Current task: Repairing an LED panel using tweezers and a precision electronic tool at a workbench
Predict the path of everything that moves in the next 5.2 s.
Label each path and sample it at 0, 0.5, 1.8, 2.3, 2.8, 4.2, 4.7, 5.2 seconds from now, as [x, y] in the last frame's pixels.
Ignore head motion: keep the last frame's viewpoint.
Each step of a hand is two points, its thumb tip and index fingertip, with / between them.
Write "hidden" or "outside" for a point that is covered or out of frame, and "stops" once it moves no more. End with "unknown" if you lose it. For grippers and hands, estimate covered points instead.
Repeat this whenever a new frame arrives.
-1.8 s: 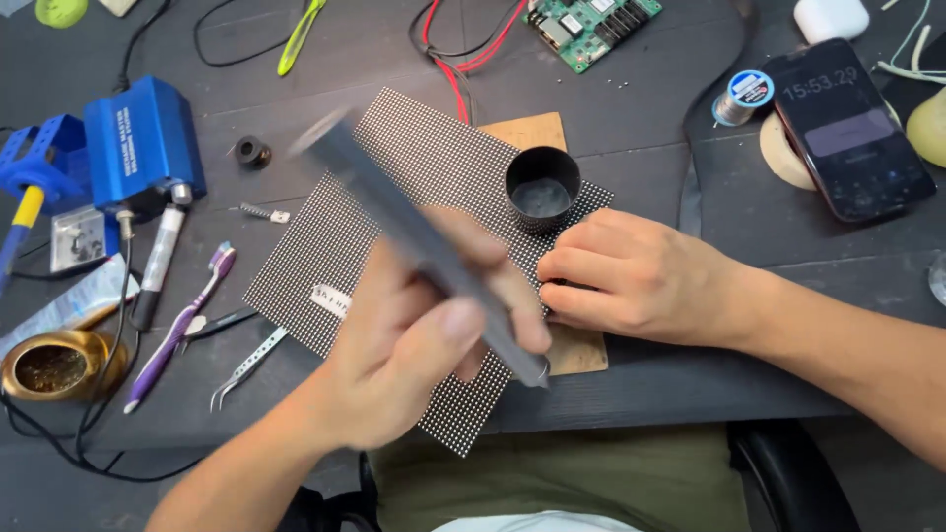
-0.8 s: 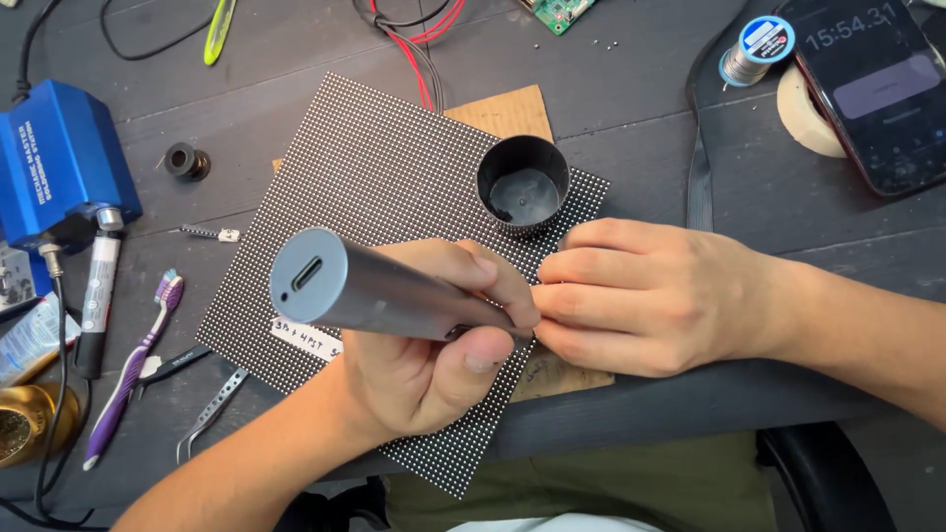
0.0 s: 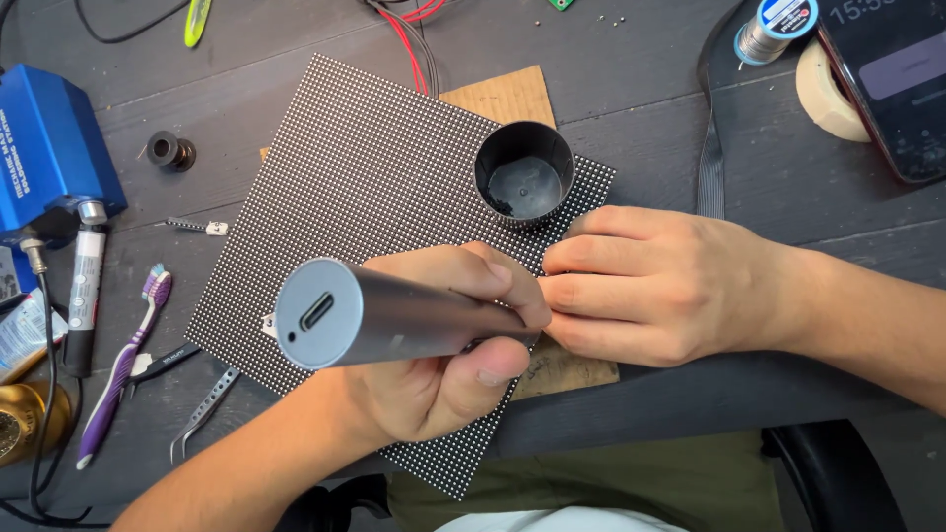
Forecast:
silver electric screwdriver: [414, 318] [426, 317] [469, 370] [480, 368] [490, 366] [438, 338] [95, 37] [181, 155]
left hand: [508, 351]/[497, 281] [513, 351]/[501, 283] [552, 387]/[539, 329] [564, 370]/[543, 321] [567, 375]/[550, 315] [527, 376]/[518, 305] [196, 90]/[134, 106] [226, 161]/[184, 153]
right hand: [556, 310]/[573, 314] [555, 305]/[573, 312] [557, 318]/[570, 317] [557, 327]/[567, 316] [548, 363]/[573, 319] [554, 331]/[568, 317] [542, 323]/[545, 318] [532, 375]/[532, 341]

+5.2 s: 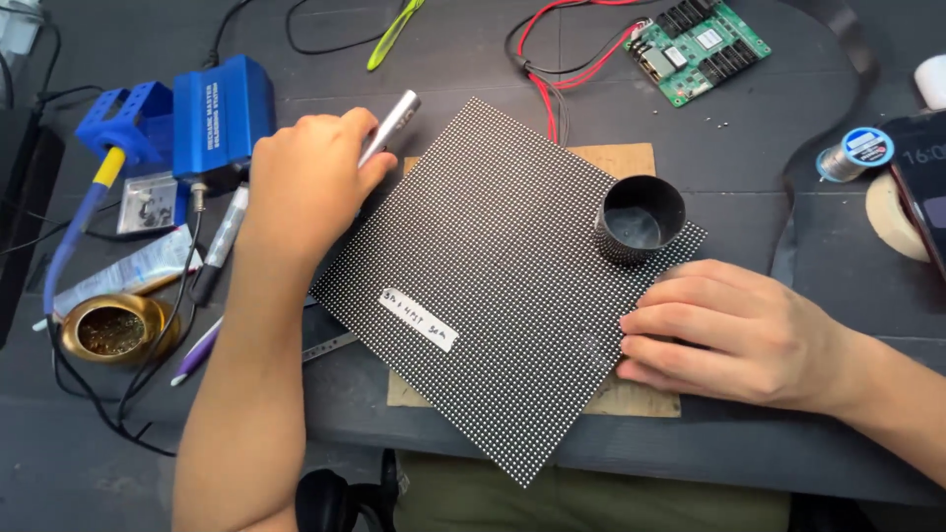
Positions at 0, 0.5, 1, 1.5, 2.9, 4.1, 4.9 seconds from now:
silver electric screwdriver: [370, 148] [398, 125] [408, 131] [408, 129] [353, 129] stops
small black plastic cup: [640, 219] [643, 224] [755, 158] [760, 178] stops
left hand: [388, 161]/[359, 148] [423, 145]/[395, 116] [425, 144]/[415, 114] [429, 132]/[415, 121] [624, 246]/[627, 254] [759, 216]/[762, 222] [759, 217]/[760, 225]
right hand: [629, 372]/[634, 345] [650, 271]/[689, 170] [746, 198]/[775, 98] [758, 216]/[776, 138] [723, 255]/[699, 221] [727, 247]/[701, 245] [722, 247]/[705, 252]

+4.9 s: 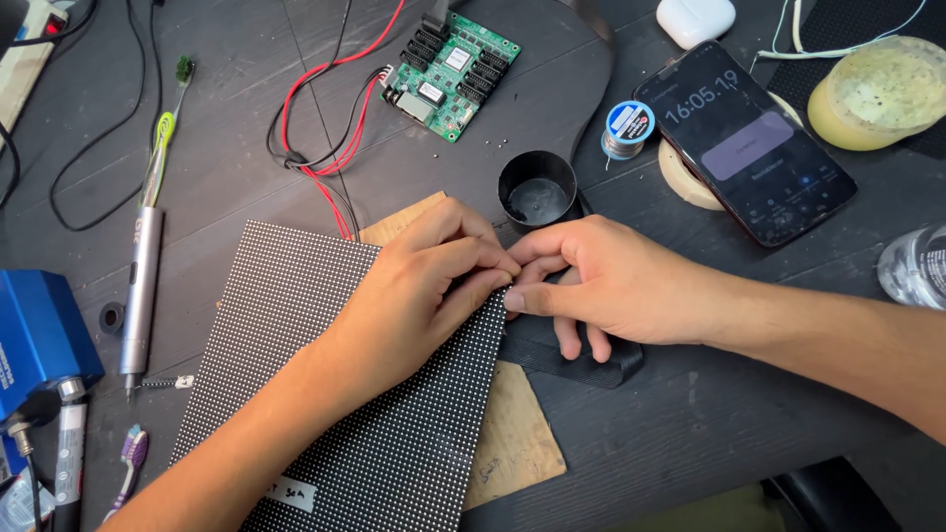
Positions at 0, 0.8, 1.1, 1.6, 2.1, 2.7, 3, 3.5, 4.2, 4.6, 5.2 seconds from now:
silver electric screwdriver: [140, 296] [132, 279] [129, 272] [182, 277] [269, 225] [387, 160] [343, 167] [381, 177] [426, 197] stops
left hand: [507, 272]/[517, 274] [200, 238]/[182, 214] [149, 268]/[97, 262] [200, 294]/[178, 301] [337, 253]/[369, 189] [370, 161]/[440, 112] [380, 156]/[369, 151] [440, 218]/[429, 162] [482, 240]/[460, 171] stops
right hand: [505, 299]/[500, 303] [499, 298]/[484, 276] [496, 303]/[481, 274] [499, 301]/[489, 272] [502, 306]/[493, 279] [501, 303]/[484, 283] [505, 302]/[494, 292] [505, 302]/[493, 273] [505, 302]/[498, 295] [503, 300]/[489, 294] [504, 300]/[500, 296]

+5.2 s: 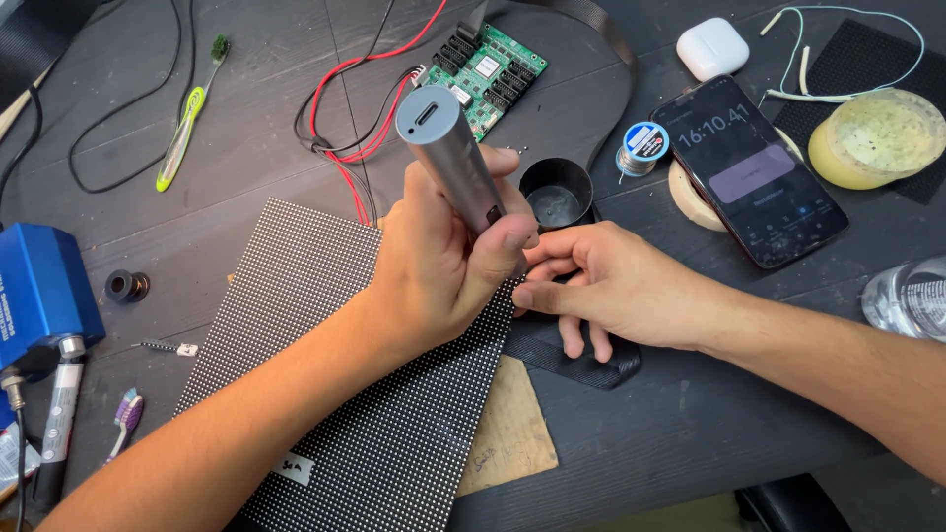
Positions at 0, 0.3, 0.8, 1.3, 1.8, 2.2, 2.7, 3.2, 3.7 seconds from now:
silver electric screwdriver: [466, 180] [469, 184] [470, 189] [477, 195] [486, 203] [493, 205] [494, 205] [496, 208] [447, 210]
left hand: [513, 225]/[497, 161] [517, 226]/[498, 162] [517, 228]/[501, 163] [523, 235]/[502, 168] [525, 246]/[513, 180] [529, 246]/[518, 183] [530, 244]/[517, 189] [534, 246]/[517, 195] [471, 250]/[416, 210]
right hand: [513, 294]/[509, 292] [513, 294]/[511, 292] [515, 294]/[510, 290] [514, 295]/[509, 293] [515, 298]/[511, 299] [515, 299]/[512, 302] [518, 297]/[513, 300] [520, 297]/[516, 301] [519, 289]/[502, 274]

